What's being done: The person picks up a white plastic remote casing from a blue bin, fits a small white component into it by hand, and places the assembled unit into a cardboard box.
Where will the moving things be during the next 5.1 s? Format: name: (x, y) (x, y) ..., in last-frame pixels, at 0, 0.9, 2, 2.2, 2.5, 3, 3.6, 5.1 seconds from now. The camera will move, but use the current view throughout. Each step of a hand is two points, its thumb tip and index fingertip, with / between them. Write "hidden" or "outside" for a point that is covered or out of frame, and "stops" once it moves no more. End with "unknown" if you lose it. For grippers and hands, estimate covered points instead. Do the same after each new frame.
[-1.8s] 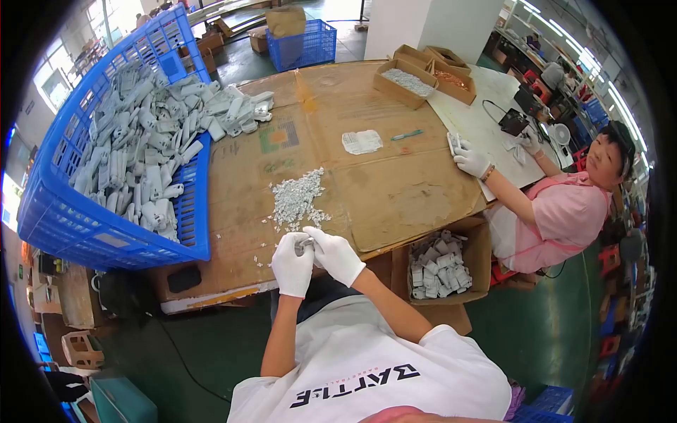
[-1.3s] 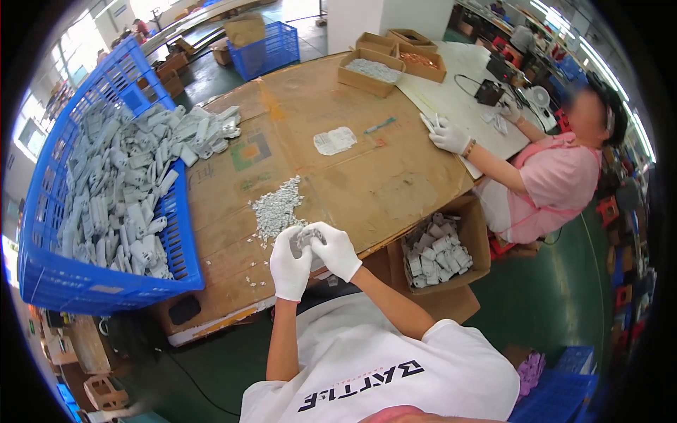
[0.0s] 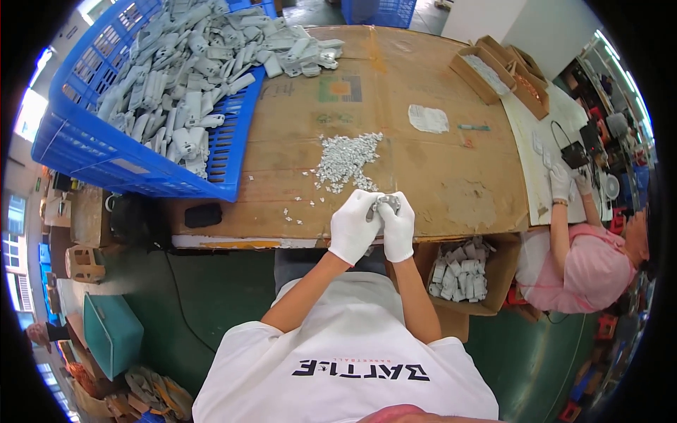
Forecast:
white plastic remote casing: (384, 205) (499, 178) stops
white plastic remote casing: hidden hidden (330, 115) (343, 136) stops
heap of white plastic casings: (243, 48) (243, 48) (273, 85) (276, 90) (275, 91) (278, 96) (291, 105) (282, 104)
left hand: (377, 211)/(380, 197) (278, 104)/(271, 95) (245, 85)/(236, 79) (250, 93)/(242, 92) (238, 23)/(227, 15) (244, 37)/(229, 29) (262, 68)/(252, 67) (301, 132)/(289, 141)
right hand: (382, 203)/(380, 206) (418, 70)/(422, 57) (299, 86)/(296, 80) (310, 94)/(298, 84) (319, 50)/(314, 49) (286, 56)/(281, 48) (337, 62)/(336, 56) (380, 199)/(385, 196)

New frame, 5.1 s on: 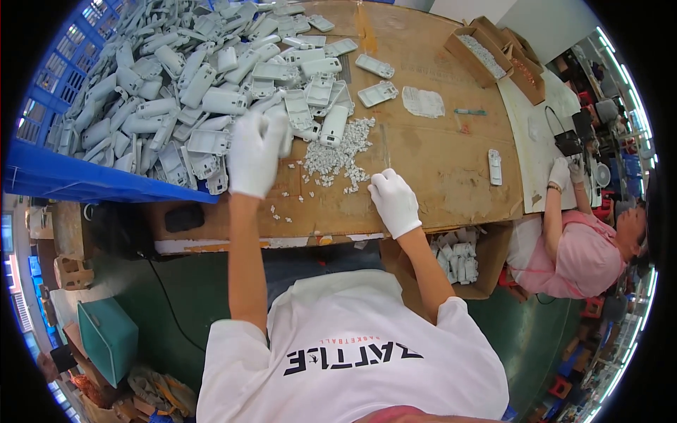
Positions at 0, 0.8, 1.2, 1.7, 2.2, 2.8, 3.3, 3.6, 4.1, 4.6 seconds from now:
white plastic remote casing: (281, 135) (319, 202) (336, 195) (333, 202) (335, 206) (334, 208) (340, 204) (345, 207) (351, 207) (351, 203)
left hand: (284, 121)/(270, 131) (311, 180)/(321, 174) (341, 196)/(336, 175) (340, 200)/(334, 183) (337, 203)/(333, 187) (331, 202)/(331, 198) (337, 207)/(338, 191) (341, 210)/(338, 188) (347, 211)/(344, 186) (344, 210)/(346, 184)
right hand: (370, 188)/(376, 185) (389, 177)/(393, 175) (348, 189)/(348, 184) (341, 191)/(344, 170) (344, 199)/(335, 177) (340, 206)/(330, 190) (346, 201)/(339, 179) (347, 203)/(336, 181) (354, 203)/(338, 181) (354, 204)/(351, 172)

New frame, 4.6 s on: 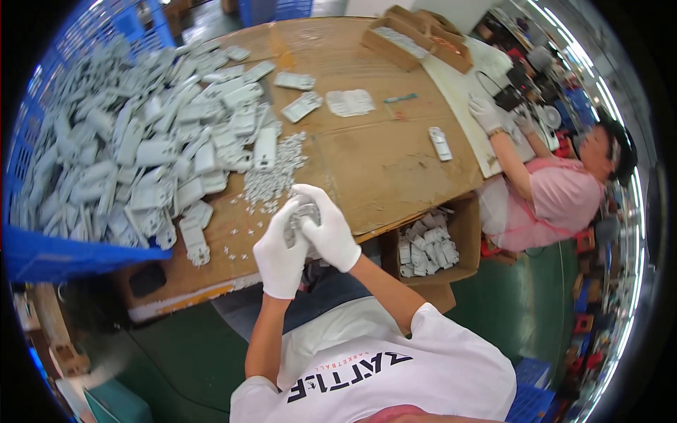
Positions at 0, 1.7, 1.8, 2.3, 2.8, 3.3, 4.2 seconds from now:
white plastic remote casing: (303, 221) (476, 139) (476, 139) (476, 139) (476, 139) (476, 139) hidden
white plastic remote casing: (195, 241) (198, 218) (194, 223) (185, 231) (274, 205) (267, 203) (247, 188)
left hand: (300, 230)/(294, 203) (200, 237)/(199, 215) (200, 241)/(200, 218) (188, 225)/(186, 220) (277, 208)/(258, 186) (267, 202)/(254, 186) (251, 189)/(238, 167)
right hand: (308, 221)/(297, 190) (319, 199)/(312, 191) (315, 200)/(309, 193) (322, 195)/(318, 193) (280, 197)/(278, 191) (278, 191)/(277, 187) (254, 177)/(252, 173)

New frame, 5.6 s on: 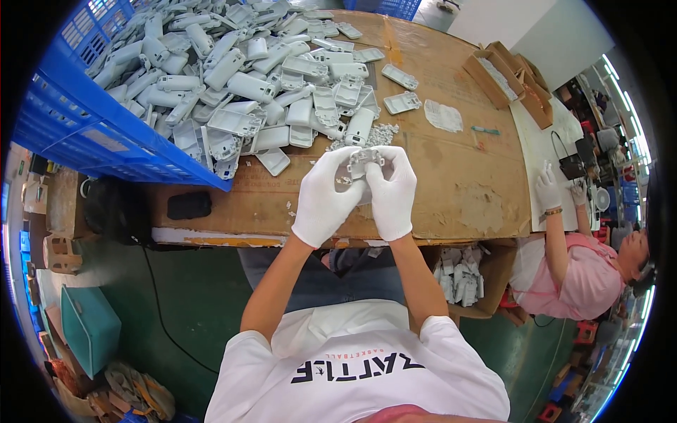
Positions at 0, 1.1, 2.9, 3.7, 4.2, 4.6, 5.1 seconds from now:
white plastic remote casing: (361, 169) (376, 191) (524, 174) stops
white plastic remote casing: hidden hidden (314, 119) (334, 173) (340, 184) (342, 186) (340, 197)
left hand: (358, 174)/(355, 156) (369, 201)/(368, 178) (322, 143)/(323, 138) (339, 182)/(330, 151) (345, 186)/(335, 171) (343, 191)/(339, 171) (338, 192)/(334, 184)
right hand: (367, 164)/(368, 156) (376, 192)/(372, 183) (389, 150)/(391, 145) (407, 151)/(406, 150) (350, 179)/(351, 174) (348, 176)/(352, 166) (348, 193)/(339, 173)

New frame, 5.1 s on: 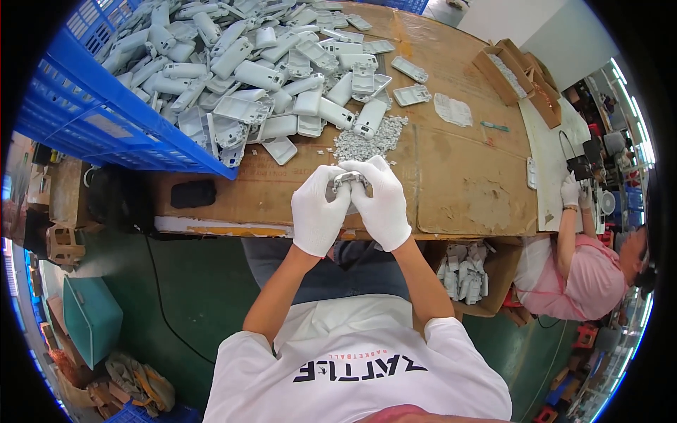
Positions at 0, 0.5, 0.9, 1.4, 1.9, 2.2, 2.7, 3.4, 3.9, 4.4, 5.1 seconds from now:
white plastic remote casing: (349, 186) (355, 182) (356, 182) (358, 181) (358, 180) (361, 180) (453, 173) (529, 180) (529, 180) (529, 180) hidden
white plastic remote casing: (369, 117) (369, 117) (369, 117) (369, 117) (369, 117) (369, 117) (369, 117) (339, 96) (299, 173) (252, 271) (321, 238)
left hand: (346, 182)/(342, 174) (350, 190)/(347, 167) (350, 191)/(349, 173) (352, 192)/(350, 173) (356, 193)/(351, 173) (358, 195)/(354, 176) (379, 150)/(377, 126) (331, 113)/(327, 87) (284, 163)/(277, 147) (257, 260)/(243, 265) (325, 237)/(324, 219)
right hand: (356, 183)/(347, 162) (360, 184)/(347, 163) (361, 185)/(347, 164) (362, 186)/(346, 163) (359, 186)/(347, 165) (359, 184)/(348, 167) (457, 161)/(454, 150) (399, 166)/(397, 161) (410, 190)/(406, 181) (396, 193)/(392, 183) (388, 186)/(389, 183)

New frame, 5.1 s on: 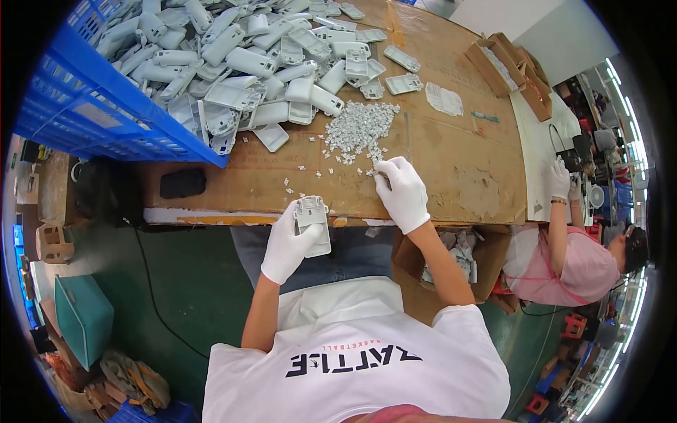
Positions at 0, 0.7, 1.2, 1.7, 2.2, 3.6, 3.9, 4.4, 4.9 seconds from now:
white plastic remote casing: (313, 225) (344, 192) (343, 185) (347, 184) (349, 189) (366, 189) (476, 178) (515, 170) (515, 170)
white plastic remote casing: (299, 89) (299, 89) (299, 89) (299, 89) (299, 89) (299, 89) (299, 89) (300, 73) (295, 77)
left hand: (316, 224)/(315, 206) (345, 195)/(334, 166) (350, 193)/(339, 168) (343, 183)/(341, 174) (345, 185)/(343, 180) (361, 201)/(356, 181) (306, 141)/(306, 121) (304, 76)/(297, 76) (276, 83)/(274, 76)
right hand: (379, 174)/(380, 171) (361, 188)/(358, 183) (352, 183)/(354, 175) (354, 181)/(350, 168) (356, 188)/(355, 179) (369, 187)/(366, 177) (476, 164)/(473, 161) (486, 143)/(487, 135) (383, 175)/(384, 172)

